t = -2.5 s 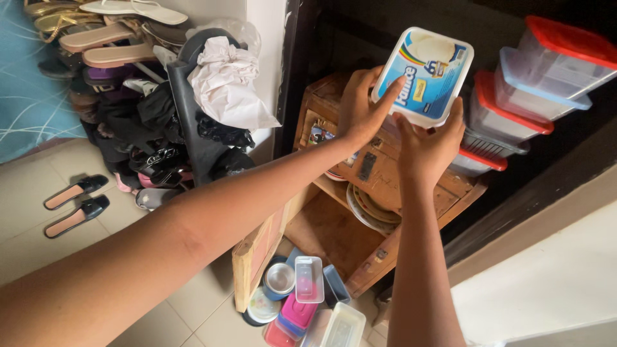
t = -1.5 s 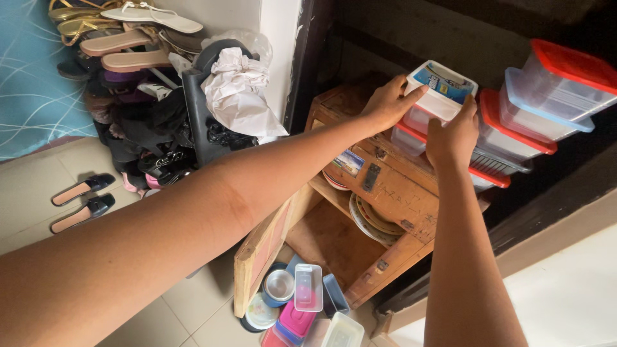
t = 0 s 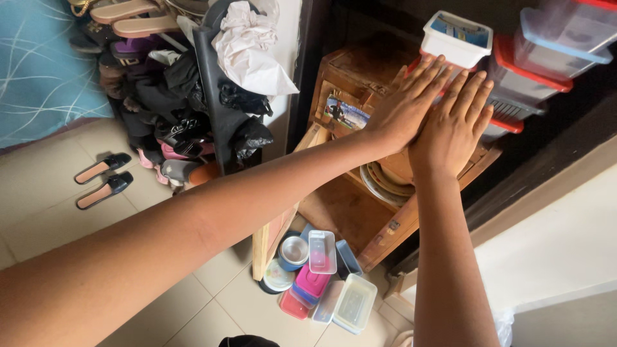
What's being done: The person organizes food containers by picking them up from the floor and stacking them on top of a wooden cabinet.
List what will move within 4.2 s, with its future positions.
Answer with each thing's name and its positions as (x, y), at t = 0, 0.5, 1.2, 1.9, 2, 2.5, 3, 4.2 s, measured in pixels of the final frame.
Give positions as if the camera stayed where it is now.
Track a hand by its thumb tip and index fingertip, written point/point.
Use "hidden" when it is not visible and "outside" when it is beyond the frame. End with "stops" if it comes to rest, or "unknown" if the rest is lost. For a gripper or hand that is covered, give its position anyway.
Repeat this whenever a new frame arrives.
left hand: (429, 101)/(447, 65) (420, 152)/(438, 121) (389, 214)/(395, 182) (363, 265)/(369, 241) (361, 268)/(368, 246) (359, 271)/(359, 247) (361, 277)/(364, 253) (360, 282)/(359, 259)
right hand: (432, 115)/(470, 72) (415, 164)/(454, 124) (394, 222)/(422, 196) (363, 270)/(387, 257) (361, 274)/(383, 260) (356, 278)/(377, 264) (359, 282)/(377, 272) (355, 292)/(375, 282)

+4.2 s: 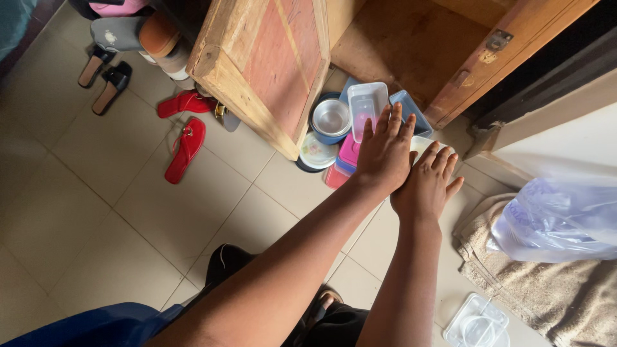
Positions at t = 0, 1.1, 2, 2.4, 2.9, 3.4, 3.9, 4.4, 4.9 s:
left hand: (413, 150)/(409, 113) (421, 151)/(415, 112) (390, 138)/(380, 104) (381, 132)/(383, 108) (368, 130)/(377, 103) (367, 122)/(371, 94) (369, 126)/(368, 96) (370, 127)/(367, 96) (357, 142)/(359, 119)
right hand: (406, 166)/(440, 144) (420, 155)/(450, 143) (391, 146)/(416, 130) (382, 150)/(403, 119) (368, 145)/(392, 108) (368, 137)/(385, 102) (372, 143)/(390, 108) (372, 135)/(389, 110) (357, 162)/(364, 131)

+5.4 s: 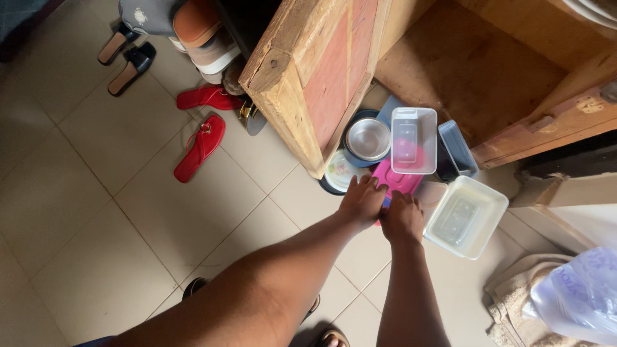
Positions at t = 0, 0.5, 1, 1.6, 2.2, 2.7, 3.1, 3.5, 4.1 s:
small clear rectangular container: (414, 141) (414, 141) (414, 141) (422, 174) (429, 171) (415, 159) (406, 166) (400, 164) hidden
container with pink lid: (398, 173) (398, 173) (398, 173) (398, 173) (398, 173) (398, 173) (430, 165) (446, 166) hidden
container with bright blue lid: (388, 201) (388, 201) (388, 201) (388, 201) (388, 201) (388, 201) (418, 192) (446, 184) (450, 204)
left hand: (384, 210)/(386, 185) (391, 195)/(394, 185) (401, 176)/(396, 162) (395, 184)/(385, 175) (409, 167)/(398, 171) (404, 149)/(387, 135) (398, 155)/(385, 140) (394, 149)/(375, 138) (415, 137)/(391, 139)
right hand: (384, 210)/(393, 198) (407, 216)/(410, 219) (403, 190)/(414, 193) (433, 192)/(437, 193) (448, 194)/(439, 204) (405, 197)/(404, 203) (415, 191)/(408, 198) (427, 185)/(439, 195) (412, 178)/(420, 161)

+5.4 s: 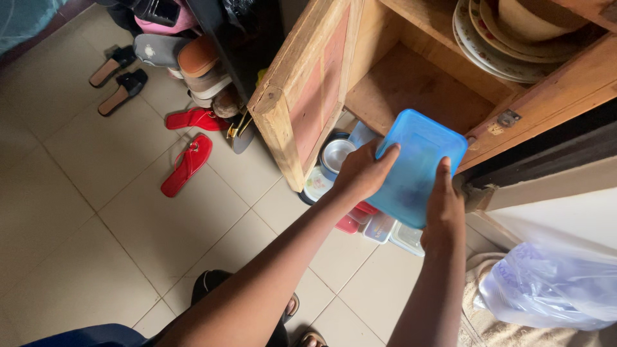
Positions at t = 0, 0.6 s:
container with bright blue lid: (416, 168) (416, 188)
left hand: (394, 144)/(385, 149) (416, 140)/(402, 153)
right hand: (447, 158)/(428, 175) (457, 160)/(431, 163)

